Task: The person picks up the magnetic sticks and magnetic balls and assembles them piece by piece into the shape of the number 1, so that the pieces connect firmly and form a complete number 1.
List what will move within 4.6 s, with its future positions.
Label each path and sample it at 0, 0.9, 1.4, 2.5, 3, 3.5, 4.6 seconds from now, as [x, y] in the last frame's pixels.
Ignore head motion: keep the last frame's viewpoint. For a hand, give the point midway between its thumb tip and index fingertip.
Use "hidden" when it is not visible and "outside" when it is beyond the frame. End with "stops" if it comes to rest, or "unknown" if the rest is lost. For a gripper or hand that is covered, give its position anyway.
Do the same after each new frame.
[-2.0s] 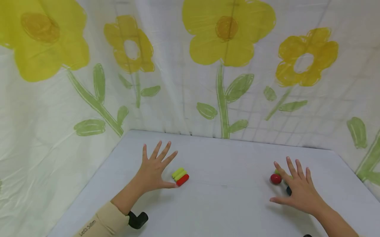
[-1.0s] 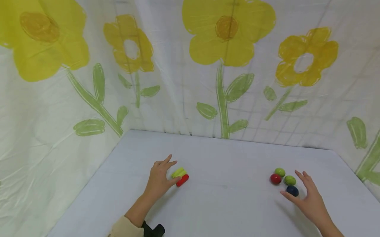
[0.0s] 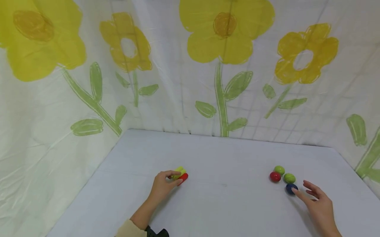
red magnetic stick: [183, 178] [182, 179] [182, 179] [182, 181] [182, 178] [185, 179] [208, 184]
dark blue magnetic ball: [292, 189] [292, 189] [292, 189] [293, 190] [294, 189] [296, 185] [263, 174]
left hand: [179, 178] [179, 181] [180, 182] [181, 180] [181, 179] [185, 180] [207, 184]
right hand: [297, 183] [292, 188] [293, 188] [294, 189] [294, 187] [297, 183] [261, 173]

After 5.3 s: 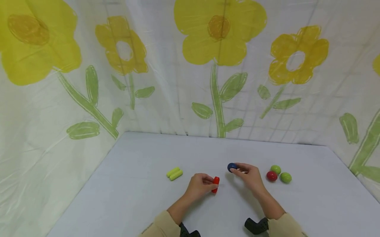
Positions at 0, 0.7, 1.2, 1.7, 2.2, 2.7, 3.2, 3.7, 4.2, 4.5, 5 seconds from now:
dark blue magnetic ball: [232, 168] [219, 165] [216, 164] [215, 165] stops
right hand: [230, 167] [218, 164] [215, 163] [213, 164] [214, 165] [213, 166] [217, 165] [234, 166] [256, 165] [264, 168] [269, 171]

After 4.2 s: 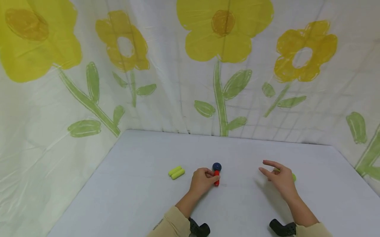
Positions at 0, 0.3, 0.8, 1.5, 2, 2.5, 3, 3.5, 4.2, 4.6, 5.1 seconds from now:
red magnetic ball: [275, 174] [275, 174] [275, 174] [275, 176] [273, 178] [271, 178] [260, 181] [247, 184] [232, 188] [225, 191] [219, 191]
right hand: [260, 165] [268, 168] [273, 171] [275, 175] [272, 177] [270, 177] [258, 179] [245, 183] [231, 187] [223, 190] [217, 190]

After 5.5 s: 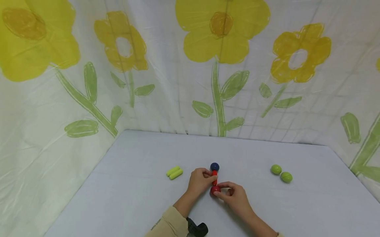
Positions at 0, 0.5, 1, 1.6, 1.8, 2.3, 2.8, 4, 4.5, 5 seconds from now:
red magnetic stick: [214, 178] [214, 178] [214, 178] [214, 178] [214, 177] [214, 174] [212, 171] [211, 166] stops
dark blue magnetic ball: [215, 167] [214, 167] [214, 167] [214, 166] [214, 166] [214, 164] [212, 161] [211, 157] stops
red magnetic ball: [216, 190] [215, 190] [214, 190] [214, 189] [214, 188] [213, 186] [211, 180] [211, 176] stops
left hand: [212, 177] [212, 177] [212, 177] [212, 176] [212, 175] [207, 172] [204, 171] [177, 175] stops
right hand: [213, 190] [213, 189] [213, 189] [213, 188] [213, 187] [212, 184] [210, 180] [210, 175] stops

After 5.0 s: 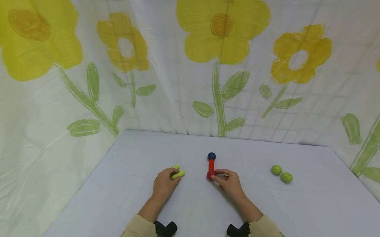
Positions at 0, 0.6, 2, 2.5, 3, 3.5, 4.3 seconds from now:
yellow-green magnetic stick: [178, 174] [180, 175] [199, 182] [202, 182] [203, 182] [203, 183] [208, 187]
left hand: [177, 175] [179, 175] [200, 183] [202, 182] [203, 182] [200, 182] [206, 185]

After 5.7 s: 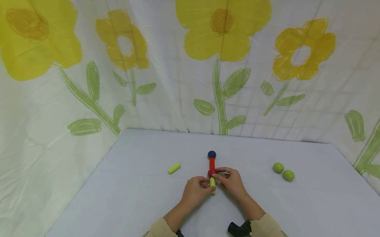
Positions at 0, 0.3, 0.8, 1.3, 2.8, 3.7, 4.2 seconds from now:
right hand: [211, 174] [211, 174] [216, 170] [233, 162] [287, 166] [288, 173] [289, 176]

